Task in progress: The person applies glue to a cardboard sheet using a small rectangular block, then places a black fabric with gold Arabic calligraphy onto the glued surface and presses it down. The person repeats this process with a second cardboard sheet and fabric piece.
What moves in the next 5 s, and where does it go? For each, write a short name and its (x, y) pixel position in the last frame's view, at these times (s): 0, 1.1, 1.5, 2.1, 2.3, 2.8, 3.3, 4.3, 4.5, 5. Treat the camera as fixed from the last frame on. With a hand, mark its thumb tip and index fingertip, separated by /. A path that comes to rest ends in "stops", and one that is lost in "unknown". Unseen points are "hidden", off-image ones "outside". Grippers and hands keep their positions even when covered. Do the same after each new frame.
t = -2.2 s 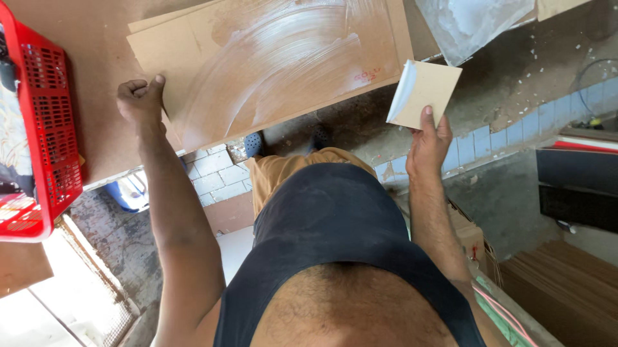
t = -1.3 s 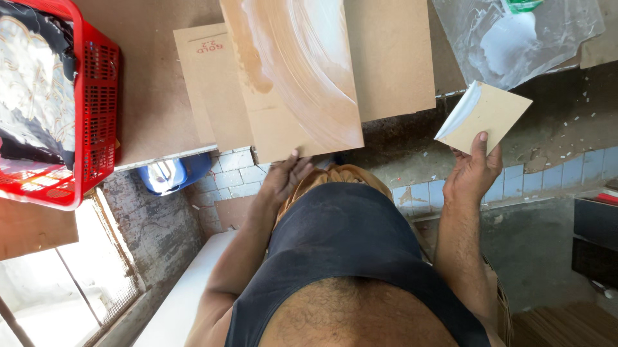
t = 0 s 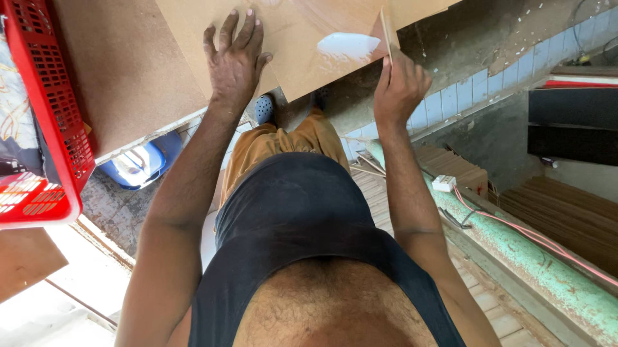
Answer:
small rectangular glue spreader: (387, 34) (342, 90) (489, 88) (534, 19) (523, 16) (429, 45) (336, 69) (271, 118) (390, 66) outside
glue-coated cardboard sheet: (323, 34) (315, 30) (315, 36) (306, 21) (305, 22) (294, 17) (296, 14) (302, 1) (317, 0) outside
left hand: (270, 58)/(259, 24) (250, 58)/(266, 36) (281, 137)/(238, 87) (227, 116)/(191, 88) (226, 114)/(186, 89) (228, 112)/(184, 85) (232, 109)/(184, 79) (236, 102)/(185, 74) (245, 106)/(198, 81) (229, 111)/(184, 83)
right hand: (378, 69)/(382, 55) (364, 100)/(359, 95) (453, 80)/(448, 68) (447, 24)/(439, 15) (442, 28)/(433, 20) (396, 63)/(391, 50) (351, 82)/(348, 71) (298, 92)/(302, 93) (365, 68)/(361, 63) outside

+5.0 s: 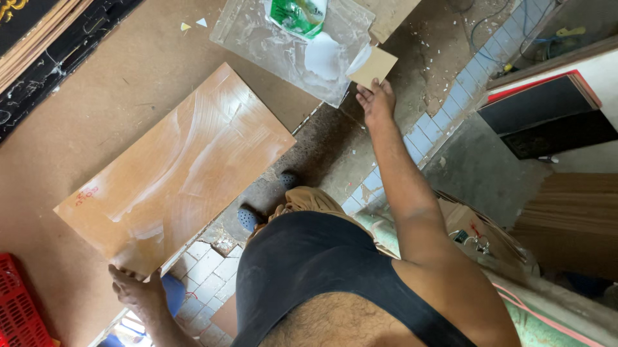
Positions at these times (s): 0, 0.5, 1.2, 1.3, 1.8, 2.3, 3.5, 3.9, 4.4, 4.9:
small rectangular glue spreader: (372, 67) (361, 5) stops
glue-coated cardboard sheet: (179, 169) (168, 191) (142, 256) (139, 275) (49, 303) stops
left hand: (158, 268)/(110, 265) (151, 288)/(96, 290) (150, 312)/(100, 311) (140, 325)/(87, 330) outside outside outside outside outside outside
right hand: (375, 79)/(372, 76) (283, 160)/(285, 135) (288, 202)/(293, 192) (291, 202)/(294, 184) (297, 200)/(309, 186) (185, 220)/(182, 207) outside outside outside outside

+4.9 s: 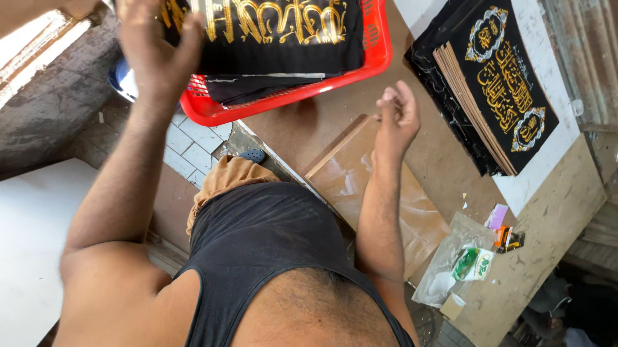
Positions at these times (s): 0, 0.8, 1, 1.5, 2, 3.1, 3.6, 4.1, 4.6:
bundle of black embroidered fabrics: (266, 31) (340, 46) (340, 46) hidden hidden hidden hidden hidden hidden
black fabric with gold calligraphy: hidden (197, 17) (166, 11) (255, 44) (269, 77) outside outside outside (406, 327)
left hand: (214, 34)/(203, 10) (323, 49)/(319, 45) (302, 21)/(300, 18) (332, 145)/(327, 132) (324, 199)/(320, 185) (366, 288)/(383, 292) (385, 288)/(388, 288) (382, 293)/(380, 287) (371, 268)/(367, 260)
right hand: (387, 96)/(398, 84) (362, 222)/(364, 216) (364, 219)/(367, 212) (378, 133)/(355, 100) (376, 95)/(390, 83) outside outside outside outside

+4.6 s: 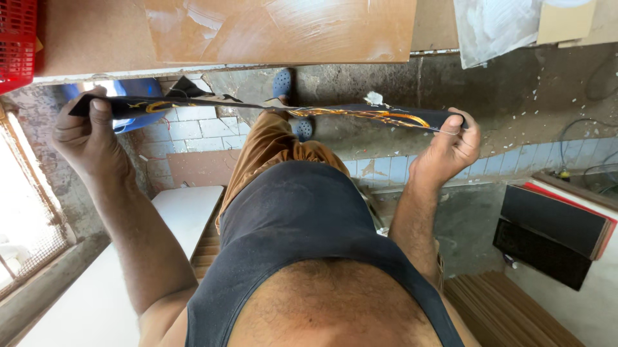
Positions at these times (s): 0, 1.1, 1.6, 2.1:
black fabric with gold calligraphy: (270, 108) (247, 2) (249, 19) (236, 16)
left hand: (100, 100)/(94, 96) outside outside outside
right hand: (456, 117)/(454, 114) outside outside outside

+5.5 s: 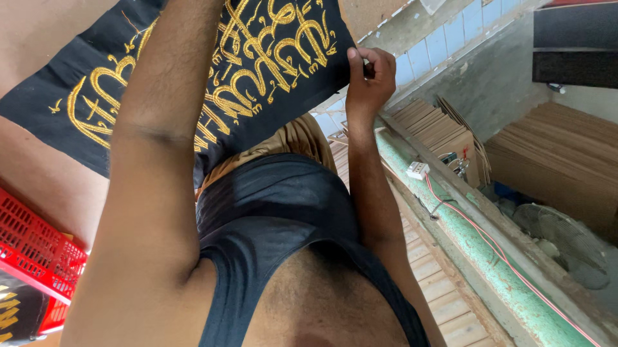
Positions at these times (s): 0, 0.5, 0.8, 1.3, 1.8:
black fabric with gold calligraphy: (212, 82) (204, 73) (203, 66) (189, 84) (183, 95)
right hand: (352, 51)/(357, 53) (348, 40)/(354, 43) (340, 37)/(356, 26) (246, 28)/outside (221, 26)/outside

